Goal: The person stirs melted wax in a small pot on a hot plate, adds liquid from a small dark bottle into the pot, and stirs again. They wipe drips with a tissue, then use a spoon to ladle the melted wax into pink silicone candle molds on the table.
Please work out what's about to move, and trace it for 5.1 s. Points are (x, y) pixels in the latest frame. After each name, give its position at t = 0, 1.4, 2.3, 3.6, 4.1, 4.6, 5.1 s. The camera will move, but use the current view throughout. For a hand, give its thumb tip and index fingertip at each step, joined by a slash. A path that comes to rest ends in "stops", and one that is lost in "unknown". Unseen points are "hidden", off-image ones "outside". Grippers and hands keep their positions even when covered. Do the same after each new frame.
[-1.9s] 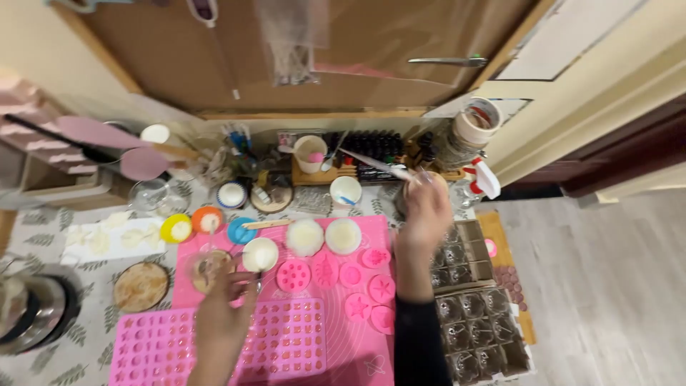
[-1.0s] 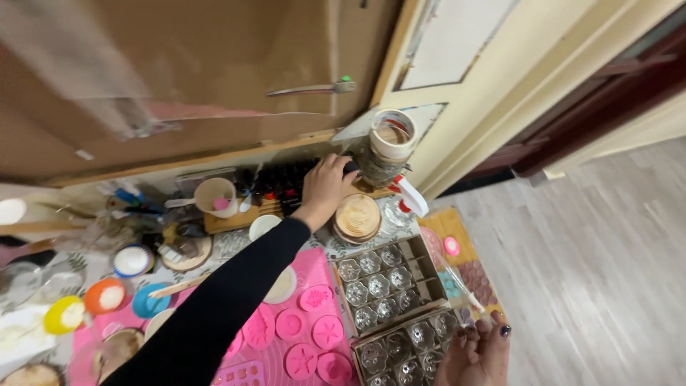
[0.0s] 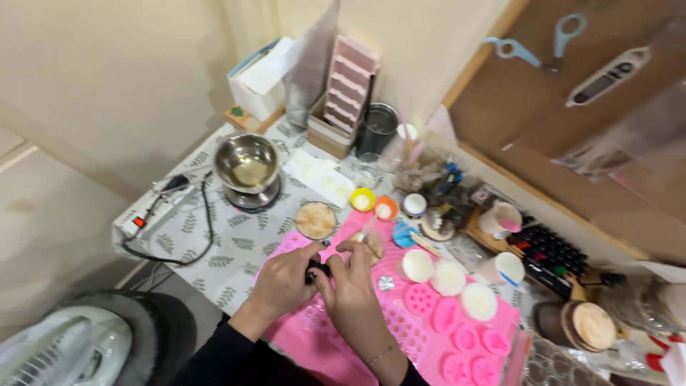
small amber glass bottle: (312, 272) (299, 267) (317, 229) (281, 276) (225, 280) (128, 270) (95, 261)
black bottle cap: (317, 270) (304, 266) (320, 226) (305, 235) (322, 238) (332, 239) (332, 239)
clear plastic pipette: (368, 227) (343, 239) (339, 198) hidden hidden (267, 270) (227, 265)
left hand: (319, 272)/(319, 245) (311, 274)/(308, 263) (331, 238)/(326, 228) (290, 299)/(281, 296) (245, 281)/(238, 278) (160, 259)/(152, 259) (136, 252)/(126, 257)
right hand: (312, 276)/(326, 266) (303, 262)/(313, 259) (322, 231)/(326, 215) (303, 249)/(294, 237) (319, 232)/(321, 227) (290, 257)/(296, 240) (256, 260)/(271, 243)

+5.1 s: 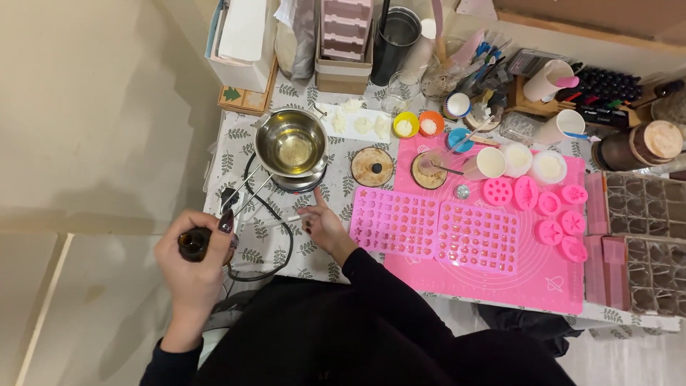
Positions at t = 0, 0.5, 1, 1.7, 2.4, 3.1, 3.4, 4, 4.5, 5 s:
small amber glass bottle: (194, 244) (200, 231) (224, 229) (214, 230) (320, 201) (346, 188) (338, 182) (305, 177) (288, 169) (229, 179)
clear plastic pipette: (283, 221) (281, 220) (286, 219) (302, 220) (462, 174) (377, 172) (358, 169) (332, 150) (331, 134) (326, 123)
small steel melting pot with wire handle: (290, 143) (290, 143) (288, 146) (284, 148) (277, 150) stops
left hand: (226, 226)/(218, 233) (225, 219)/(215, 222) (240, 222)/(232, 219) (233, 219)/(224, 220) (346, 197)/(326, 191) (367, 192)/(344, 177) (356, 186)/(334, 173) (324, 173)/(303, 167) (304, 165)/(285, 160) (247, 171)/(226, 171)
right hand: (310, 208)/(315, 189) (311, 210)/(318, 192) (313, 208)/(319, 189) (317, 208)/(318, 190) (530, 166)/(502, 162) (407, 155)/(399, 153) (380, 149)/(371, 148) (353, 127)/(341, 128) (373, 99)/(358, 104) (363, 94)/(353, 100)

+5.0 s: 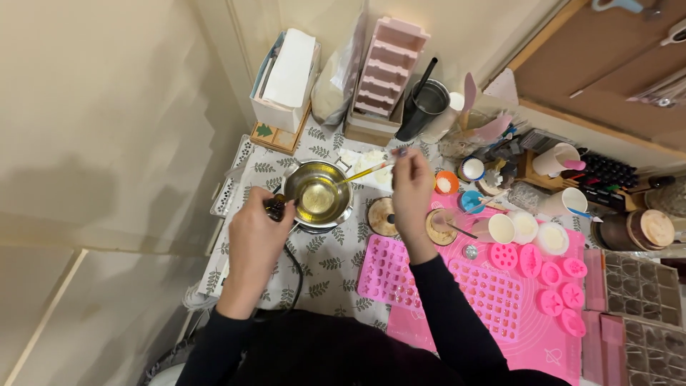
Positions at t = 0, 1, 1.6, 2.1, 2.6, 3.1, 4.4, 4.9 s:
small amber glass bottle: (274, 208) (257, 221) (259, 221) (261, 222) (269, 221) (297, 222) (312, 225) (298, 216)
clear plastic pipette: (368, 172) (330, 186) (342, 189) (336, 189) (339, 193) (374, 185) (341, 207) (370, 182)
left hand: (292, 204)/(273, 201) (277, 214)/(256, 213) (277, 213)/(255, 214) (280, 215)/(259, 214) (287, 214)/(266, 214) (313, 221)/(295, 212) (327, 225)/(309, 215) (312, 215)/(295, 210)
right hand: (405, 154)/(395, 157) (338, 173)/(340, 174) (349, 178)/(353, 182) (352, 183)/(353, 184) (350, 183)/(353, 186) (424, 166)/(422, 181) (364, 189)/(356, 188) (411, 161)/(398, 166)

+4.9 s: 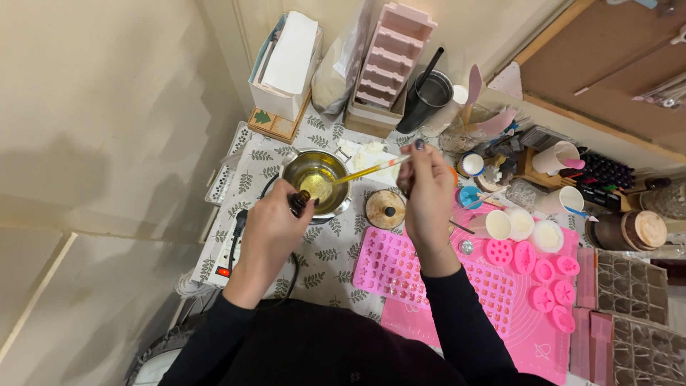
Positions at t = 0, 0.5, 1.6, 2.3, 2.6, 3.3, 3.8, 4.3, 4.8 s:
small amber glass bottle: (298, 203) (265, 203) (266, 205) (264, 209) (257, 213) (269, 217) (266, 225) (288, 216) (394, 213)
clear plastic pipette: (373, 168) (342, 177) (326, 182) (331, 182) (346, 183) (364, 203) (363, 210) (408, 198) (632, 191)
left hand: (312, 201)/(295, 196) (281, 199)/(261, 198) (282, 202)/(263, 199) (282, 202)/(261, 201) (278, 210)/(255, 205) (294, 216)/(270, 213) (294, 226)/(272, 222) (312, 225)/(294, 215) (416, 219)/(398, 209)
right hand: (416, 148)/(402, 153) (361, 166)/(360, 167) (339, 174)/(342, 174) (342, 180)/(346, 180) (364, 184)/(367, 182) (366, 211)/(368, 203) (375, 221)/(376, 209) (410, 215)/(405, 209) (654, 218)/(639, 213)

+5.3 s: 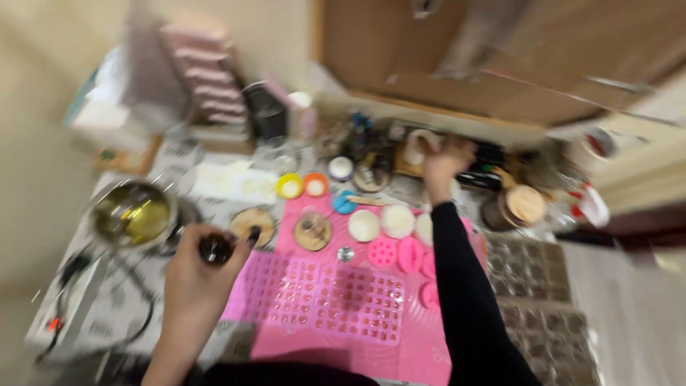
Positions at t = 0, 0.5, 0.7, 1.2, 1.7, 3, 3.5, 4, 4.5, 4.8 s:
small amber glass bottle: (215, 249) (134, 288) (122, 303) (84, 304) (147, 300) (458, 289) (464, 264) (485, 227) (521, 210) (529, 202)
black bottle cap: (255, 231) (253, 238) (252, 241) (257, 245) (194, 268) (468, 287) (483, 263) (499, 225) (554, 188) (560, 179)
clear plastic pipette: (438, 172) (407, 158) (407, 158) hidden hidden hidden hidden hidden hidden hidden
left hand: (246, 245)/(222, 241) (169, 275)/(144, 279) (152, 293)/(125, 293) (119, 296)/(88, 291) (168, 303)/(148, 293) (474, 301)/(453, 282) (474, 271)/(456, 254) (498, 235)/(489, 202) (537, 236)/(517, 229) (546, 228)/(527, 218)
right hand: (441, 137)/(459, 140) (242, 239)/(243, 223) (250, 228)/(251, 224) (254, 252)/(258, 243) (208, 273)/(199, 254) (476, 285)/(486, 290) (496, 265)/(492, 248) (505, 227)/(509, 221) (566, 187)/(554, 180) (572, 179)/(558, 171)

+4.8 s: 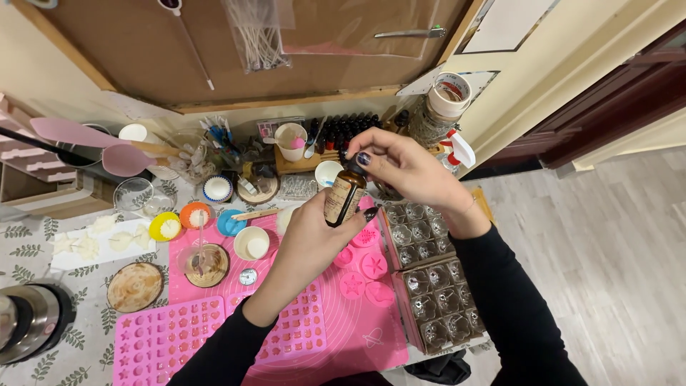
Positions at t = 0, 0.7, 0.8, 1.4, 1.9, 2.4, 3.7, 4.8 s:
small amber glass bottle: (343, 196) (424, 60) (429, 60) (414, 114) (399, 127) hidden hidden hidden
black bottle cap: (355, 166) (438, 22) (443, 23) (421, 98) hidden hidden hidden hidden
small steel melting pot with wire handle: outside outside outside outside outside outside (15, 312) (7, 310)
small metal spoon: (314, 142) (314, 142) (314, 142) (314, 142) (314, 142) hidden (226, 198) outside
left hand: (362, 218)/(349, 212) (448, 83)/(438, 69) (449, 84)/(438, 75) (360, 178)/(332, 126) (201, 271)/(158, 245) outside outside outside
right hand: (362, 165)/(351, 159) (443, 25)/(426, 25) (447, 22)/(429, 23) (414, 108)/(418, 97) (399, 137)/(406, 135) (289, 197)/(290, 191) (230, 206)/(235, 206) outside

